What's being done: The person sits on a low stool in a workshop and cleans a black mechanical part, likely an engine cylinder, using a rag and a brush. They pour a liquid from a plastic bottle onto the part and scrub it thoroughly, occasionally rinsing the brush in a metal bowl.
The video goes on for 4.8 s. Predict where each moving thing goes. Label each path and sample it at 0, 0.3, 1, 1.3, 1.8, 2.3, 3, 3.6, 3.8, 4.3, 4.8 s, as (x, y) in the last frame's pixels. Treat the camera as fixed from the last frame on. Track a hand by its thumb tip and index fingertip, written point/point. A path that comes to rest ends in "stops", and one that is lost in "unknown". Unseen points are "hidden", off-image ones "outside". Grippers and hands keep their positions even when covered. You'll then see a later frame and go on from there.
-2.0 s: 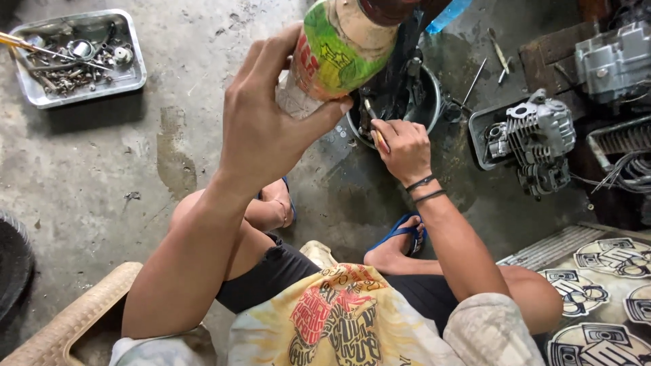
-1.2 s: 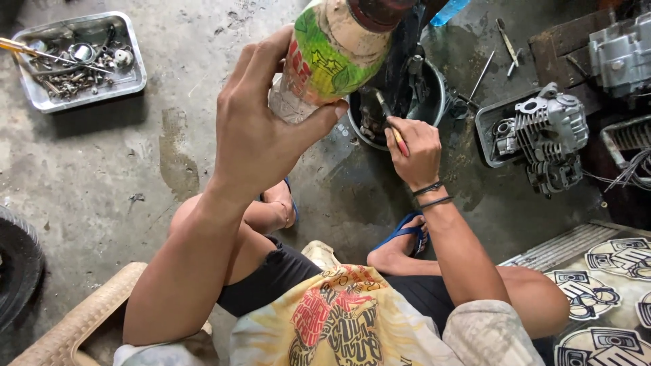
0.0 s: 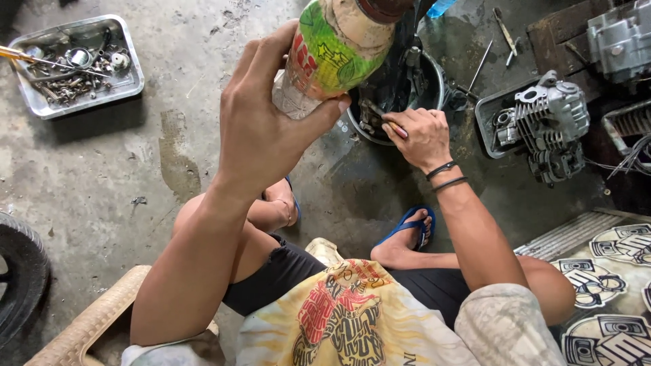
plastic bottle with green label: (332, 53) (333, 51) (335, 51) (341, 51) (339, 57) (334, 60) (327, 59) (350, 153) (346, 150) (347, 147) (334, 138)
small paintbrush with wooden handle: (386, 119) (381, 121) (399, 120) (398, 116) (410, 139) (382, 146) (377, 144) (382, 145) (382, 145) (379, 147) (376, 146)
left hand: (343, 99)/(302, 27) (343, 98)/(304, 27) (344, 96)/(312, 27) (352, 97)/(321, 28) (350, 98)/(324, 39) (347, 106)/(315, 45) (337, 108)/(304, 48) (352, 175)/(329, 165) (356, 166)/(330, 160) (360, 158)/(332, 154) (339, 161)/(323, 141)
right hand: (384, 124)/(385, 119) (383, 122)/(383, 118) (397, 123)/(396, 115) (395, 120)/(394, 112) (406, 135)/(406, 132) (379, 149)/(379, 144) (375, 148)/(374, 142) (380, 146)/(380, 140) (381, 147)/(380, 140) (378, 149)/(379, 141) (372, 152)/(373, 143)

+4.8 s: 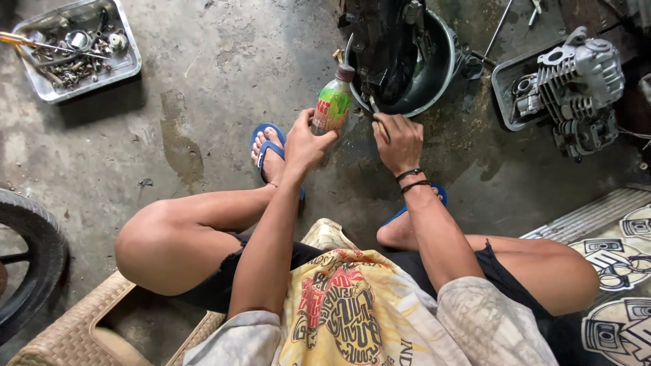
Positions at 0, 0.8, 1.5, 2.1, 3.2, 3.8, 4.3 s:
plastic bottle with green label: (332, 110) (318, 102) (315, 103) (315, 101) (319, 107) stops
small paintbrush with wooden handle: (378, 118) (363, 112) (360, 112) (361, 111) (358, 112) (359, 114) (365, 118)
left hand: (338, 134)/(321, 114) (332, 125)/(310, 105) (329, 125)/(307, 104) (329, 123)/(307, 103) (333, 129)/(312, 107) stops
right hand: (375, 124)/(375, 115) (358, 122)/(358, 117) (355, 123)/(355, 118) (353, 119)/(357, 113) (351, 121)/(354, 115) (354, 127)/(355, 117) (362, 130)/(361, 121)

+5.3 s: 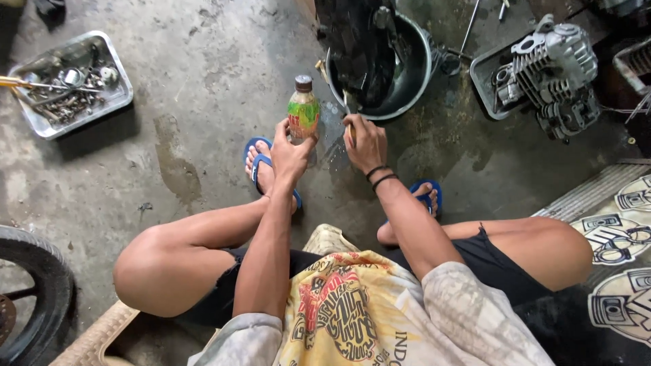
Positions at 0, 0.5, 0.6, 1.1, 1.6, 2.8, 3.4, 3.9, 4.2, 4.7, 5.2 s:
plastic bottle with green label: (303, 116) (304, 114) (304, 112) (307, 115) (326, 131) (338, 132) (322, 124) (305, 115) (296, 115) stops
small paintbrush with wooden handle: (349, 118) (365, 116) (370, 116) (359, 121) (373, 119) (372, 119) (369, 118) (348, 114) (347, 112) (350, 115) (351, 121)
left hand: (318, 137)/(294, 117) (318, 133)/(296, 115) (319, 133)/(296, 114) (321, 136)/(300, 118) (330, 151)/(316, 133) (347, 149)/(325, 143) (329, 145)/(311, 129) (317, 137)/(296, 122) (312, 138)/(289, 123) stops
right hand: (349, 130)/(346, 124) (363, 120)/(361, 116) (370, 122)/(366, 118) (358, 126)/(355, 122) (372, 126)/(368, 122) (368, 121)/(364, 117) (366, 122)/(364, 119) (344, 120)/(345, 118) (342, 122)/(344, 117) (349, 132)/(347, 124) (354, 132)/(351, 125)

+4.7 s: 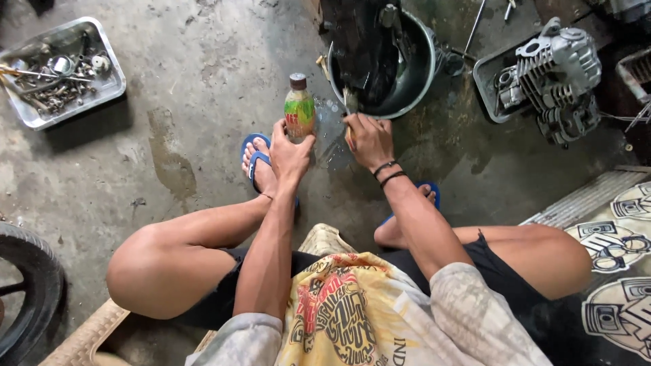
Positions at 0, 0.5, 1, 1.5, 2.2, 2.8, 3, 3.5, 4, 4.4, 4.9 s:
small paintbrush with wooden handle: (352, 114) (353, 120) (366, 121) (368, 122) (365, 119) (355, 117) (367, 126) (373, 105) (378, 100) (388, 100) (373, 100)
right hand: (350, 132)/(348, 123) (355, 131)/(352, 124) (368, 130)/(364, 122) (372, 131)/(366, 125) (362, 129)/(361, 122) (343, 129)/(353, 111) (355, 139)/(359, 127) (372, 101)/(370, 102) (375, 87)/(372, 91) (386, 91)/(382, 91) (370, 99)/(367, 97)

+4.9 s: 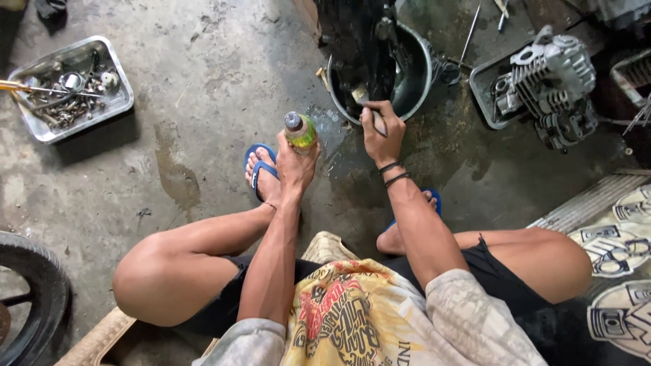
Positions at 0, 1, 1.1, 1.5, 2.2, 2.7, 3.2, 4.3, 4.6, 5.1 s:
small paintbrush with wooden handle: (370, 109) (400, 107) (398, 115) (401, 97) (406, 91) (409, 95) (401, 87) (409, 73) (409, 76) (441, 82)
right hand: (368, 108)/(365, 106) (410, 103)/(402, 103) (401, 106)/(396, 110) (399, 95)/(398, 93) (412, 87)/(408, 97) (418, 91)/(411, 98) (412, 88)/(404, 96) (410, 66)/(408, 71) (407, 68)/(403, 71) (448, 81)/(441, 75)

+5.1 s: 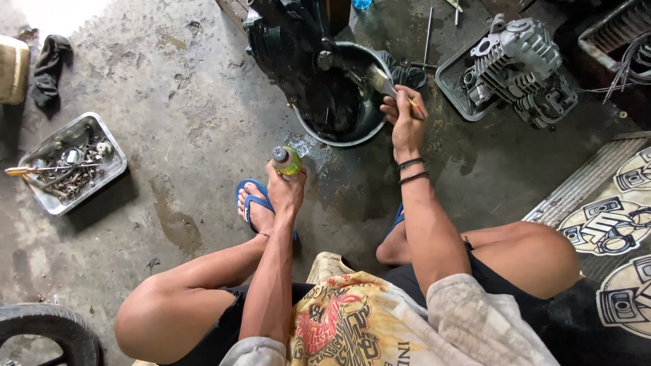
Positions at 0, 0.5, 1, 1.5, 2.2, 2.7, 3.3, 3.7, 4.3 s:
plastic bottle with green label: (287, 163) (283, 174) (280, 173) (282, 168) (345, 147) (365, 127) (369, 117) (364, 147) (363, 150)
small paintbrush with wooden handle: (396, 94) (387, 92) (365, 62) (361, 58) (365, 59) (367, 53) (368, 55) (368, 60) (364, 59)
left hand: (302, 172)/(279, 161) (297, 176)/(273, 166) (294, 172)/(269, 165) (297, 168)/(275, 161) (357, 141)/(341, 147) (356, 94)/(367, 109) (357, 87)/(365, 100) (369, 131)/(358, 132) (369, 142)/(357, 137)
right hand: (401, 91)/(395, 87) (396, 100)/(392, 92) (376, 66)/(372, 70) (371, 58)/(367, 62) (378, 61)/(372, 57) (375, 51)/(370, 48) (376, 53)/(372, 50) (378, 58)/(374, 55) (379, 59)/(372, 59)

